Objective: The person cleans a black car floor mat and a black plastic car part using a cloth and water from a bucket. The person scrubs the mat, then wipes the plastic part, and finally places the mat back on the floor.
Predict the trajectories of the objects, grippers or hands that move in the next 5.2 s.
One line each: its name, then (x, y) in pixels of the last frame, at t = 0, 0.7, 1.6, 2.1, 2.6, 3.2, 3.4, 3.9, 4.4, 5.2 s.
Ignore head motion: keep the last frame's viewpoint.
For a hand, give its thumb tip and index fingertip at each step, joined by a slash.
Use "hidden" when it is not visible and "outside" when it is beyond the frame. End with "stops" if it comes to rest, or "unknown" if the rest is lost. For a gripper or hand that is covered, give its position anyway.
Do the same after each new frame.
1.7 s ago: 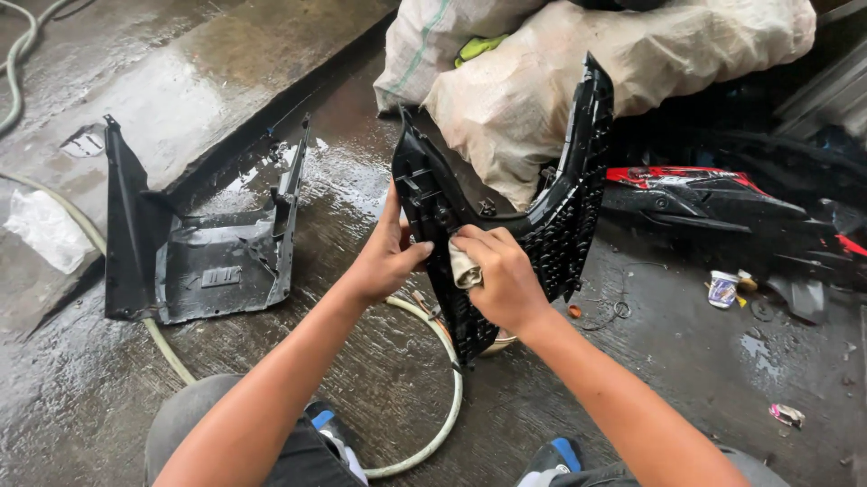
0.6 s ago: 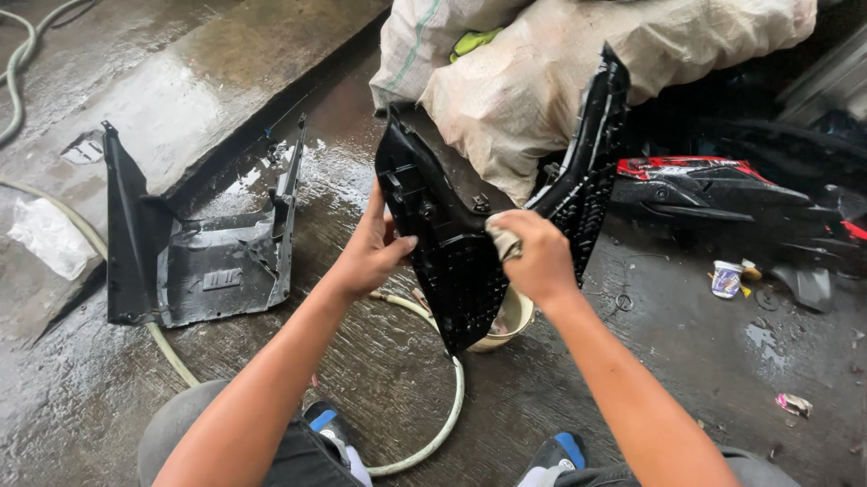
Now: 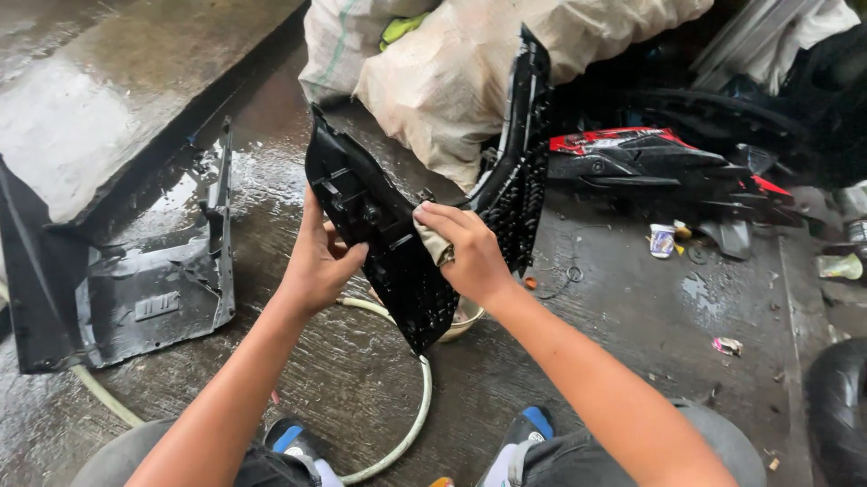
black plastic floor mat panel: (440, 241) (449, 242) (433, 241) (447, 245) (449, 246) (448, 242) (444, 240) (446, 238) (468, 248) (468, 255)
small beige cloth: (433, 241) (531, 219) (479, 233) (476, 229) (456, 251) (513, 226) (500, 241) (497, 218) (587, 107) (547, 202)
left hand: (364, 248)/(308, 175) (360, 249)/(335, 187) (350, 252)/(326, 204) (365, 258)/(346, 199) (357, 260)/(339, 203) (360, 247)/(339, 185) (354, 246)/(333, 186) (361, 246)/(332, 184) (374, 256)/(361, 201) (381, 260)/(355, 200)
right hand: (448, 243)/(412, 212) (531, 224)/(521, 201) (476, 245)/(460, 221) (487, 235)/(463, 211) (470, 258)/(434, 229) (519, 236)/(502, 215) (506, 249)/(482, 226) (499, 228)/(485, 200) (597, 121)/(582, 88) (555, 213)/(539, 188)

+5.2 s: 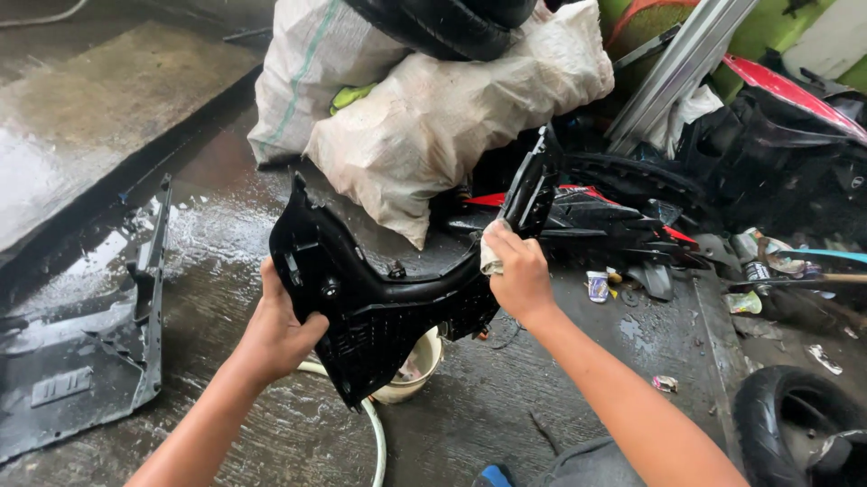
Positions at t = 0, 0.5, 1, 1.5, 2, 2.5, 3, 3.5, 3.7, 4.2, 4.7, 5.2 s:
black plastic floor mat panel: (417, 307) (418, 300) (405, 294) (394, 297) (361, 294) (367, 325) (374, 329) stops
small beige cloth: (492, 250) (504, 211) (479, 263) (412, 293) (417, 347) (381, 367) (388, 362) (396, 378) (402, 395) (388, 461) (413, 444) (393, 354)
left hand: (327, 316)/(299, 256) (330, 307)/(310, 254) (315, 297)/(295, 237) (308, 300)/(281, 238) (226, 289)/(228, 286) (249, 332)/(254, 329) (291, 336)/(255, 356) (317, 357)/(293, 366) (318, 357)/(294, 366) (321, 357)/(295, 365) (318, 354)/(292, 358) (315, 351)/(291, 354)
right hand: (500, 260)/(484, 237) (515, 220)/(499, 206) (491, 282)/(471, 253) (431, 308)/(395, 279) (431, 359)/(403, 338) (389, 384)/(372, 361) (395, 377)/(377, 344) (413, 394)/(382, 370) (423, 414)/(385, 386) (393, 475)/(371, 465) (422, 465)/(407, 442) (395, 359)/(387, 351)

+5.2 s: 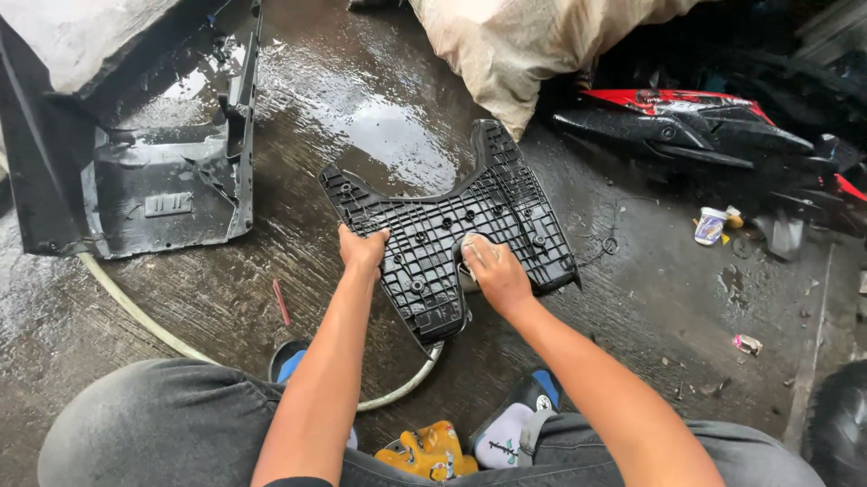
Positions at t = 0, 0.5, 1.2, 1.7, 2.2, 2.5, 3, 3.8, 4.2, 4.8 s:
black plastic floor mat panel: (454, 222) (455, 222) (456, 216) (451, 223) (446, 224) (442, 223) (439, 219) (444, 220) (450, 223) (481, 233)
small beige cloth: (470, 252) (478, 249) (550, 294) (604, 293) (570, 306) (603, 287) (581, 272) (566, 253) (569, 244) (660, 110)
left hand: (387, 231)/(362, 229) (389, 227)/(360, 224) (387, 224)/(358, 219) (378, 234)/(356, 233) (381, 225)/(348, 212) (374, 230)/(345, 225) (372, 226)/(340, 222) (381, 233)/(338, 238) (379, 240)/(362, 231) (515, 182)/(504, 180)
right hand: (471, 257)/(464, 248) (473, 249)/(470, 237) (533, 296)/(519, 280) (551, 281)/(527, 261) (529, 279)/(521, 275) (542, 249)/(550, 234) (517, 232)/(513, 216) (521, 249)/(500, 231) (517, 251)/(505, 240) (522, 187)/(515, 166)

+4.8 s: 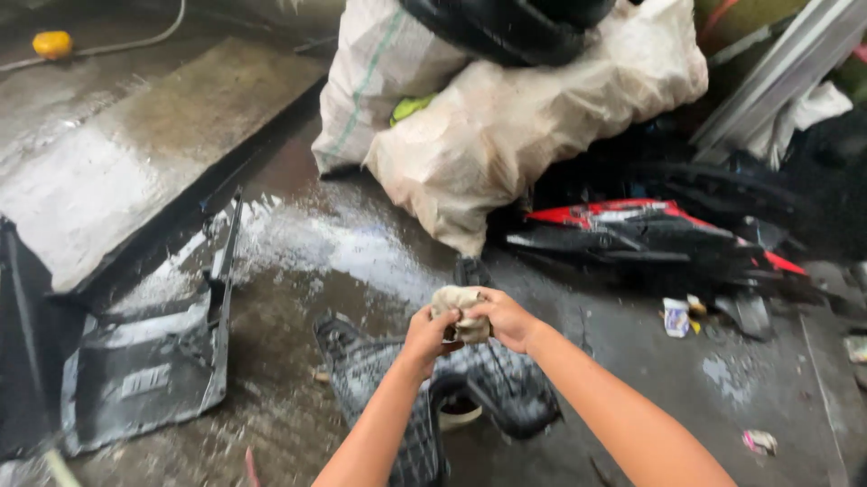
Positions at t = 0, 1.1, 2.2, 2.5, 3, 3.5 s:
black plastic floor mat panel: (436, 365) (436, 365) (453, 339) (441, 326) (425, 290) (433, 304)
small beige cloth: (462, 313) (540, 30) (493, 98) stops
left hand: (458, 312)/(451, 309) (496, 144)/(501, 105) (365, 367)/(363, 375) (351, 351)/(350, 338) (297, 290)/(322, 280) (330, 325)/(331, 295)
right hand: (469, 313)/(460, 293) (510, 133)/(521, 104) (525, 312)/(528, 309) (534, 304)/(543, 295) (588, 247)/(561, 264) (548, 299)/(542, 283)

